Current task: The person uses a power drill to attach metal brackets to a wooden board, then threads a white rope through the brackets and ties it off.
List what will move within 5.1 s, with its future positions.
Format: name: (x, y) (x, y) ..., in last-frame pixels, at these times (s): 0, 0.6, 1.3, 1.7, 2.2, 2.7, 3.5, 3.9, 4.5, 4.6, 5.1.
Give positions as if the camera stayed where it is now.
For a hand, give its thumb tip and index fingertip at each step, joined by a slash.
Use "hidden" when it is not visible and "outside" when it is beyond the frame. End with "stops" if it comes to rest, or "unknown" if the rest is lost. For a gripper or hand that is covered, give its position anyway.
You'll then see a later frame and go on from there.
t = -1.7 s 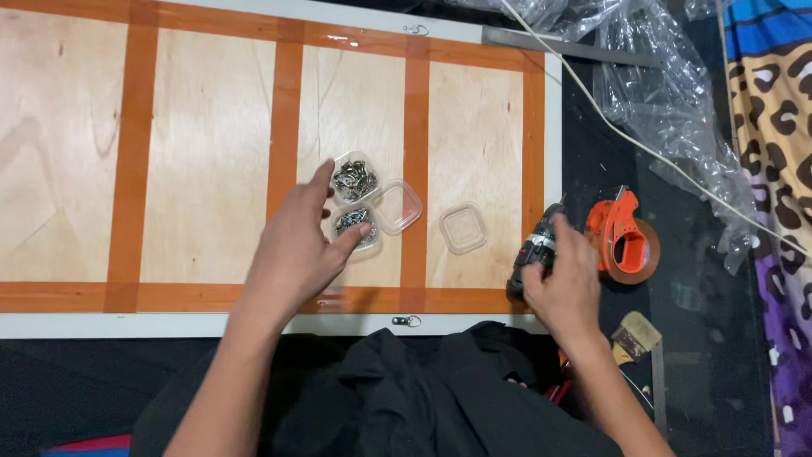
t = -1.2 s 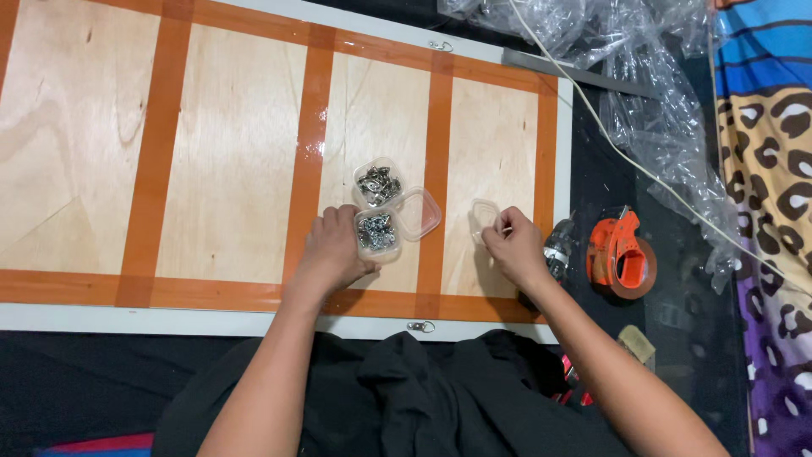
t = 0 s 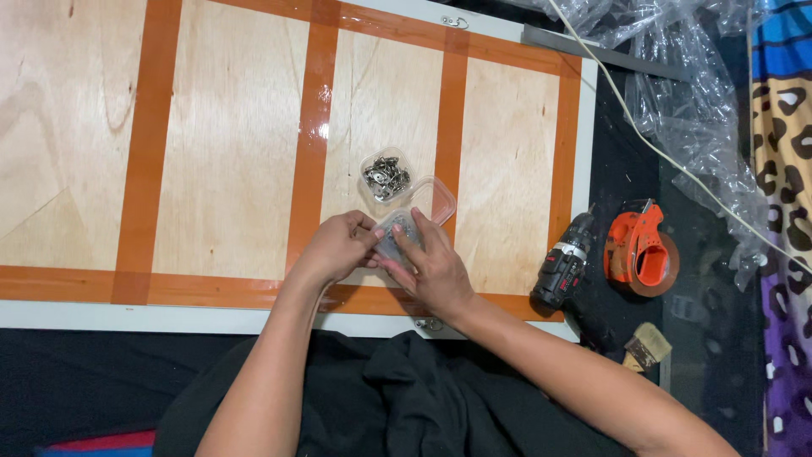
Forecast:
clear plastic tub of screws: (398, 237) (400, 227) (394, 250) (394, 250) (394, 250) (410, 243) (483, 303) (583, 291) (686, 353) stops
clear plastic tub of metal brackets: (386, 176) (386, 176) (391, 179) (389, 176) (389, 173) (603, 221) (645, 336) stops
clear square plastic lid: (398, 235) (400, 225) (394, 248) (394, 248) (394, 248) (411, 241) (483, 300) (584, 290) (688, 353) stops
clear square plastic lid: (433, 201) (433, 201) (420, 164) (389, 172) (390, 169) (605, 219) (646, 335) stops
left hand: (380, 228)/(379, 233) (390, 228)/(380, 229) (373, 199)/(368, 182) (358, 191)/(368, 182) (366, 191)/(372, 179) (407, 268)/(389, 213) (482, 338)/(466, 276) (486, 340)/(474, 259) (447, 316)/(445, 248) (448, 311)/(441, 247) (452, 298)/(442, 237)
right hand: (387, 263)/(396, 225) (383, 261)/(394, 221) (424, 172)/(441, 171) (377, 200)/(393, 156) (376, 195)/(392, 156) (578, 229)/(621, 201) (583, 320)/(589, 298) (594, 306)/(589, 280) (666, 375)/(662, 372) (664, 408)/(672, 408) outside

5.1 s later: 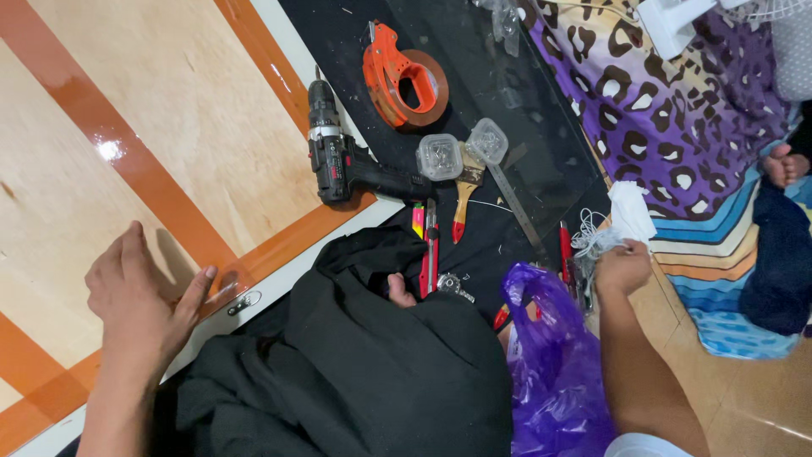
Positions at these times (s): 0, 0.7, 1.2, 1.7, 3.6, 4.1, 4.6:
long white rope: (596, 241) outside outside outside (91, 126) (67, 134) outside
left hand: (209, 277)/(133, 229) (11, 312)/(39, 251) outside outside outside outside unknown
right hand: (623, 247)/(626, 243) (146, 235)/(137, 242) outside outside unknown

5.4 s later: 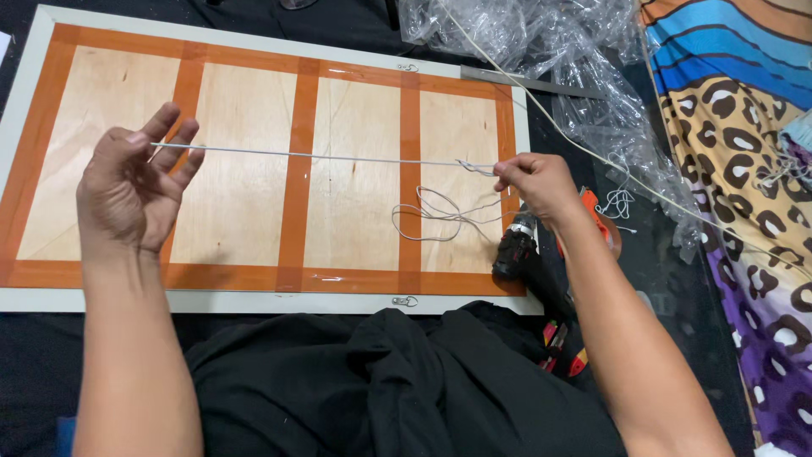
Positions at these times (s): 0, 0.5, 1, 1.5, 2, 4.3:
black cordless power drill: (516, 248) (516, 248) (516, 248) (516, 248) (516, 248) (534, 251)
long white rope: (438, 190) (437, 211) (398, 225) (392, 232) (399, 226) hidden
left hand: (144, 139)/(136, 162) (374, 204)/(384, 202) (305, 175)/(313, 172) (303, 168)/(307, 168) (359, 198)/(362, 194) unknown
right hand: (502, 168)/(501, 176) (485, 158)/(486, 135) (433, 275)/(416, 268) (417, 261)/(417, 244) (391, 266)/(399, 264) (533, 309)/(551, 281)

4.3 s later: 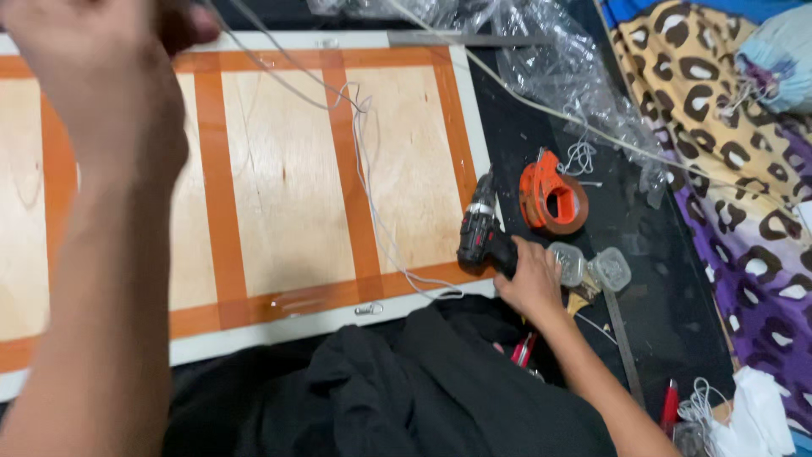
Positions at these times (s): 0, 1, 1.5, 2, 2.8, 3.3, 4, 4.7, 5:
black cordless power drill: (480, 231) (629, 367) (562, 371) (562, 371) (562, 371) hidden hidden hidden hidden
long white rope: hidden (348, 150) (352, 147) (347, 157) (361, 141) (367, 129) (376, 151) (371, 152) (365, 156)
right hand: (497, 272)/(513, 239) (613, 376)/(644, 388) (458, 271)/(473, 278) (453, 278)/(462, 277) (500, 92)/(505, 84) (359, 34)/(358, 32) (338, 19)/(340, 23) (325, 28)/(323, 25) (323, 32)/(325, 30)

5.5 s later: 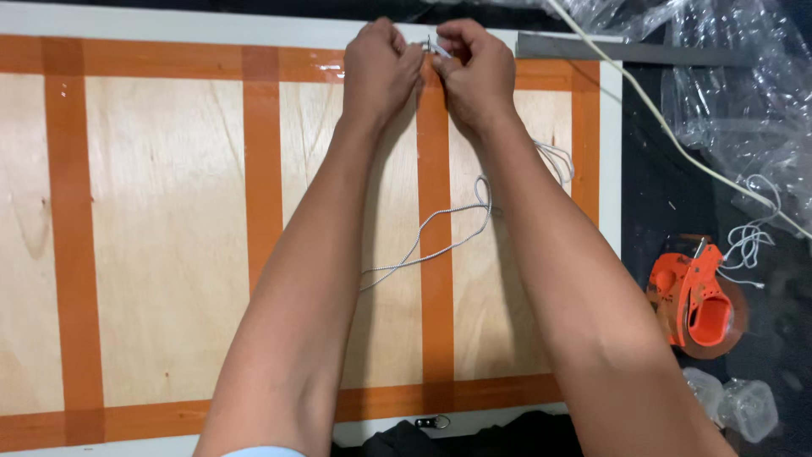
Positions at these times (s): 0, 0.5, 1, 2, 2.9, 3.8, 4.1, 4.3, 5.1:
long white rope: (472, 209) (449, 211) (446, 208) (442, 210) (439, 213) (433, 210) (423, 197) (415, 175) (408, 277)
left hand: (408, 43)/(397, 53) (387, 90)/(384, 66) (408, 81)/(407, 83) (432, 68)/(427, 98) (417, 77)/(420, 80) (418, 68)/(412, 81) (402, 68)/(409, 75) (410, 62)/(420, 65) (333, 209)/(401, 240)
right hand: (438, 50)/(441, 29) (428, 87)/(431, 78) (437, 94)/(434, 79) (448, 78)/(443, 88) (433, 89)/(436, 82) (433, 83)/(438, 64) (416, 115)/(430, 117) (417, 122)/(435, 94) (490, 212)/(401, 220)

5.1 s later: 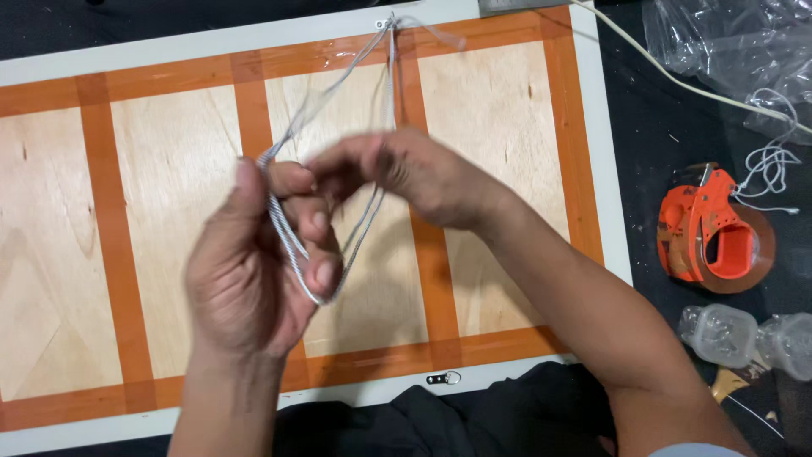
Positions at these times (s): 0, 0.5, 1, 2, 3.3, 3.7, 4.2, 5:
long white rope: (317, 235) outside outside outside (377, 426) (377, 429) outside outside
left hand: (236, 184)/(301, 202) outside outside outside (387, 447)/(380, 416) (234, 446)/(236, 424) outside outside
right hand: (365, 161)/(317, 187) outside outside outside (429, 439)/(426, 379) outside/(472, 389) outside (437, 386)/(426, 364)

